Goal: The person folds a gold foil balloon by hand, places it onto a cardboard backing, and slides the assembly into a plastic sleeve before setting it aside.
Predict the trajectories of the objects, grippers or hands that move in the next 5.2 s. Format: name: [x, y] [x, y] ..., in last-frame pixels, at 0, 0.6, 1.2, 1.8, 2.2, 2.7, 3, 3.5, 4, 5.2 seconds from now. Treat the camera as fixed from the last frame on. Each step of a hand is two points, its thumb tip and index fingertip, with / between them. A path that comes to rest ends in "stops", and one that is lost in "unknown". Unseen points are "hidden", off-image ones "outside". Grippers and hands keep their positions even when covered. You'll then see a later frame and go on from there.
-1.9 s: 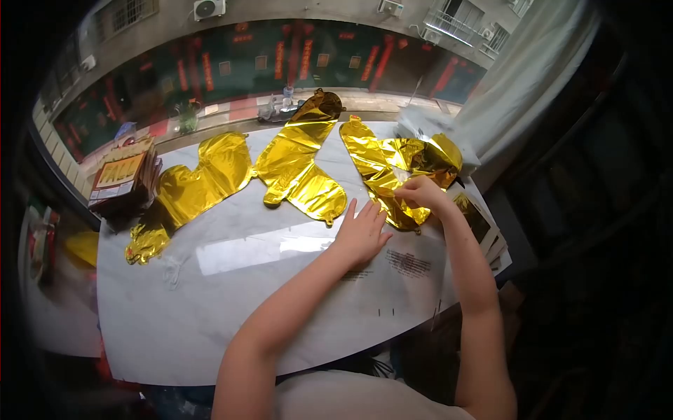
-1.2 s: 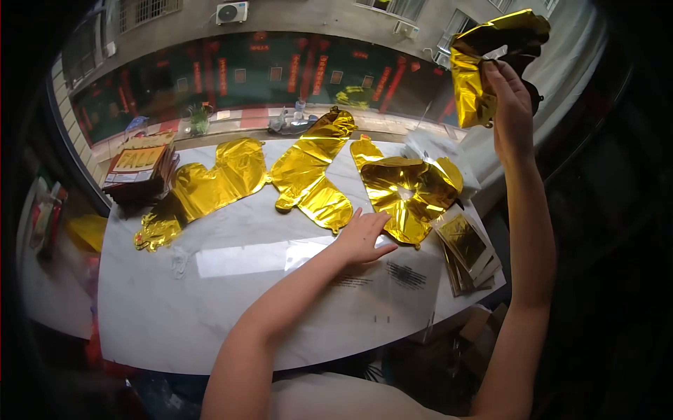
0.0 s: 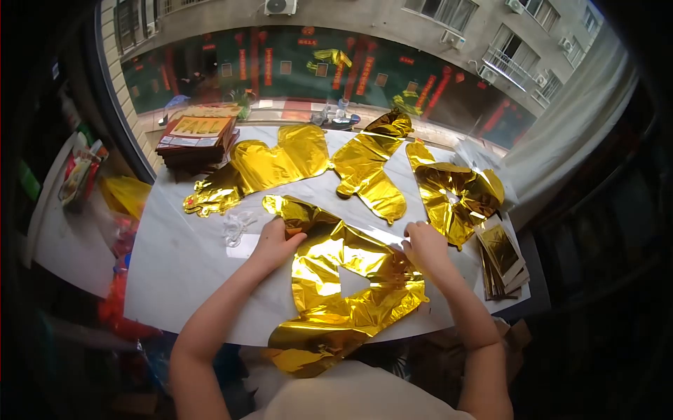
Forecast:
gold foil letter A balloon: [342, 278] [334, 265] [340, 270] [343, 270] [339, 271] [341, 272] [345, 272] [349, 229] stops
gold foil letter L balloon: [365, 168] [364, 163] [365, 160] [367, 162] [367, 163] [432, 139] [544, 144] [429, 231] [329, 284] [323, 288]
left hand: [303, 239]/[296, 223] [305, 209]/[268, 173] [331, 210]/[334, 189] [334, 211]/[335, 182] [341, 213]/[343, 190] [341, 217]/[343, 196] [342, 213]/[345, 193] [330, 189]/[368, 223] [285, 254]/[299, 246] [249, 259]/[253, 229]
right hand: [403, 242]/[407, 235] [348, 192]/[351, 193] [356, 184]/[357, 172] [350, 195]/[355, 195] [354, 181]/[360, 183] [481, 144]/[471, 140] [565, 129]/[559, 124] [360, 235]/[342, 227] [386, 276]/[396, 242] [412, 296]/[428, 274]

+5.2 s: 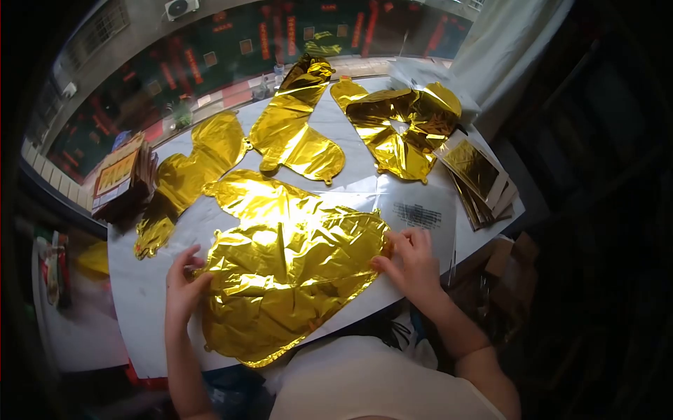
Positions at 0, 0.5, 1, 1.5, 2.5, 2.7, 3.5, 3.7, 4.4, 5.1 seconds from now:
gold foil letter F balloon: [187, 176] [187, 176] [187, 176] [187, 176] [193, 177] [194, 177] [203, 163] [248, 96] [331, 102] [257, 161]
left hand: [205, 278]/[197, 247] [194, 277]/[186, 249] [192, 278]/[184, 251] [136, 243]/[130, 227] [132, 261]/[122, 244] [133, 261]/[119, 247] [139, 254]/[143, 246] [140, 254]/[143, 246] [195, 223]/[147, 173] [149, 263]/[144, 256]
right hand: [380, 258]/[389, 229] [373, 264]/[375, 243] [377, 246]/[374, 233] [200, 233]/[202, 226] [142, 251]/[145, 241] [147, 254]/[145, 245] [169, 141]/[173, 149] [270, 47]/[259, 52] unknown

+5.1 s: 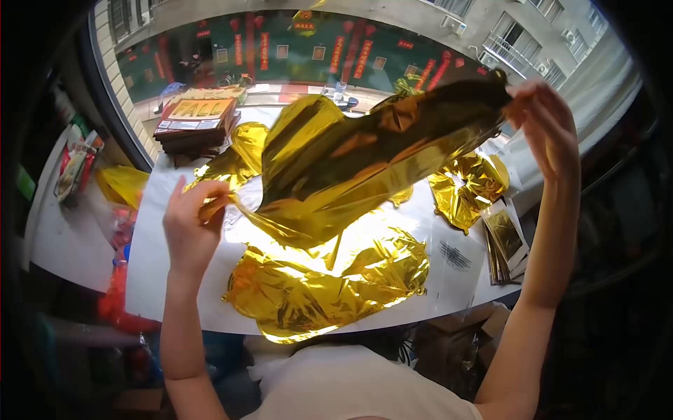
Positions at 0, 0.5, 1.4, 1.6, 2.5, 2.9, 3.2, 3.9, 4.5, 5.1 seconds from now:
gold foil letter F balloon: [357, 163] [330, 262] [324, 258] [319, 256] [324, 257] [321, 262] [334, 265] [332, 264] [334, 266] [325, 276]
left hand: [229, 202]/[230, 192] [242, 294]/[258, 272] [262, 306]/[258, 264] [264, 304]/[252, 254] [252, 330]/[251, 286] [262, 340]/[265, 306] [260, 335]/[267, 314] [268, 342]/[276, 329] [253, 339]/[239, 290] [239, 332]/[244, 322]
right hand: [533, 101]/[516, 92] [443, 258]/[440, 254] [398, 272]/[388, 249] [377, 291]/[365, 265] [361, 325]/[358, 294] [331, 335]/[328, 318] [333, 333]/[331, 321] [347, 338]/[343, 312] [348, 334]/[334, 328] [345, 336]/[337, 330]

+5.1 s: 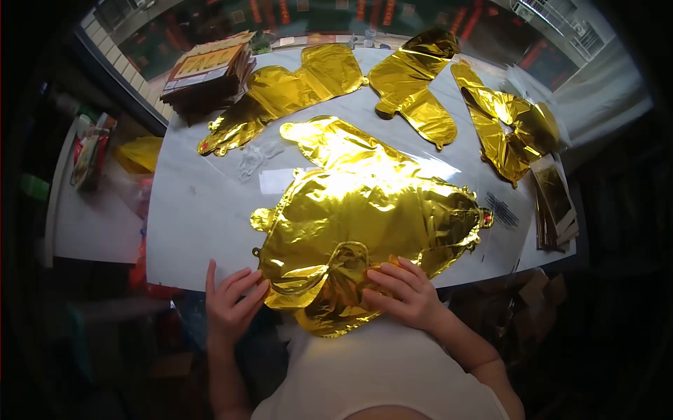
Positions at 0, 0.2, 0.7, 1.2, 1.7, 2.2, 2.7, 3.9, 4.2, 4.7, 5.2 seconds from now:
gold foil letter A balloon: [347, 155] [347, 155] [347, 155] [347, 155] [347, 155] [356, 160] [357, 163] [357, 165] stops
gold foil letter F balloon: [355, 231] [357, 232] [362, 234] [367, 237] [368, 235] [365, 238] [367, 235] [370, 235] [367, 229] stops
left hand: [261, 295]/[265, 284] [260, 296]/[263, 286] [257, 306]/[257, 274] [261, 296]/[281, 265] [258, 296]/[282, 264] [256, 293]/[281, 265] [269, 275]/[273, 275] [280, 271]/[288, 259] [276, 236]/[268, 209] [291, 275]/[291, 261] [333, 254]/[328, 246]
right hand: [378, 299]/[368, 293] [379, 299]/[370, 291] [401, 292]/[392, 269] [407, 296]/[397, 271] [406, 295]/[400, 276] [406, 286]/[398, 276] [408, 279]/[401, 271] [404, 274]/[402, 265] [403, 246]/[405, 241] [402, 241]/[402, 226] [402, 242]/[401, 222]

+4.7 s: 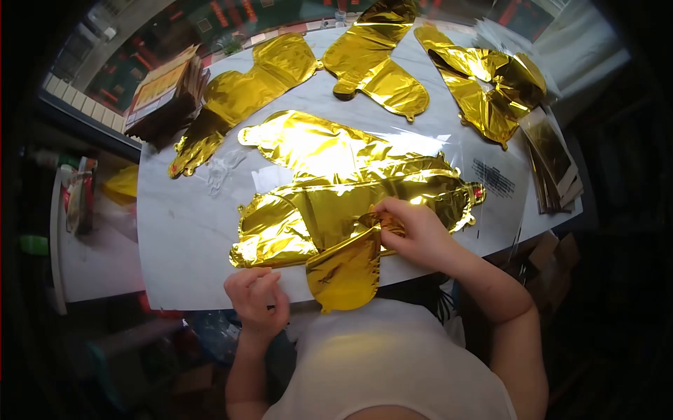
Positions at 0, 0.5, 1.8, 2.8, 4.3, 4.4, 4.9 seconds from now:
gold foil letter A balloon: [328, 157] [333, 158] [339, 159] [345, 161] [334, 152] stops
gold foil letter F balloon: [339, 220] [343, 222] [362, 214] [364, 213] [327, 218] stops
left hand: [271, 283]/[265, 271] [306, 257]/[298, 250] [341, 265]/[337, 224] [343, 269]/[331, 222] [346, 272]/[329, 226] stops
right hand: [379, 231]/[377, 214] [380, 231]/[376, 209] [432, 238]/[429, 206] [439, 236]/[440, 222] [370, 145]/[371, 125] [350, 135]/[355, 115] [343, 148]/[344, 132]

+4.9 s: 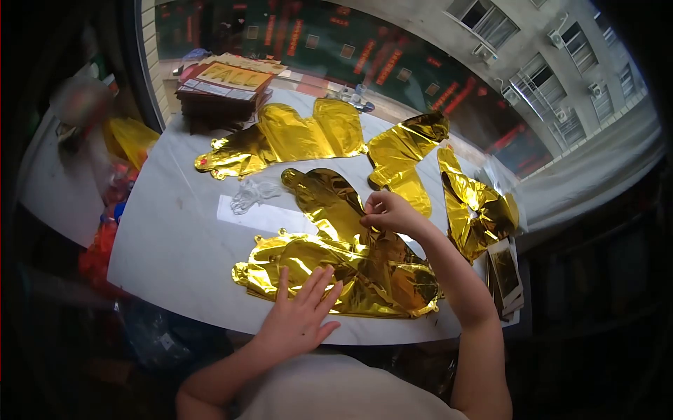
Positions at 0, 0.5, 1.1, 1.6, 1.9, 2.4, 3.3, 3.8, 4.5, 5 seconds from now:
gold foil letter A balloon: [342, 220] [347, 223] [347, 232] [328, 243] [326, 253] [329, 265] [356, 276] [358, 278] [355, 280] [345, 275]
gold foil letter F balloon: [331, 275] [336, 275] [333, 279] [339, 282] [344, 289] [345, 298] hidden hidden hidden hidden
left hand: [337, 325]/[336, 285] [337, 327]/[337, 286] [336, 325]/[338, 285] [337, 325]/[338, 286] [337, 324]/[337, 285] [337, 324]/[338, 287] [335, 287]/[340, 247] [334, 287]/[338, 248] [339, 291]/[343, 250] [298, 268]/[306, 234]
right hand: [361, 227]/[366, 214] [388, 255]/[391, 233] [372, 257]/[370, 248] [376, 251]/[373, 227] [372, 253]/[364, 235] [358, 291]/[354, 257] [355, 293]/[355, 262] [393, 286]/[402, 257] [358, 296]/[363, 262] [363, 295]/[365, 263]

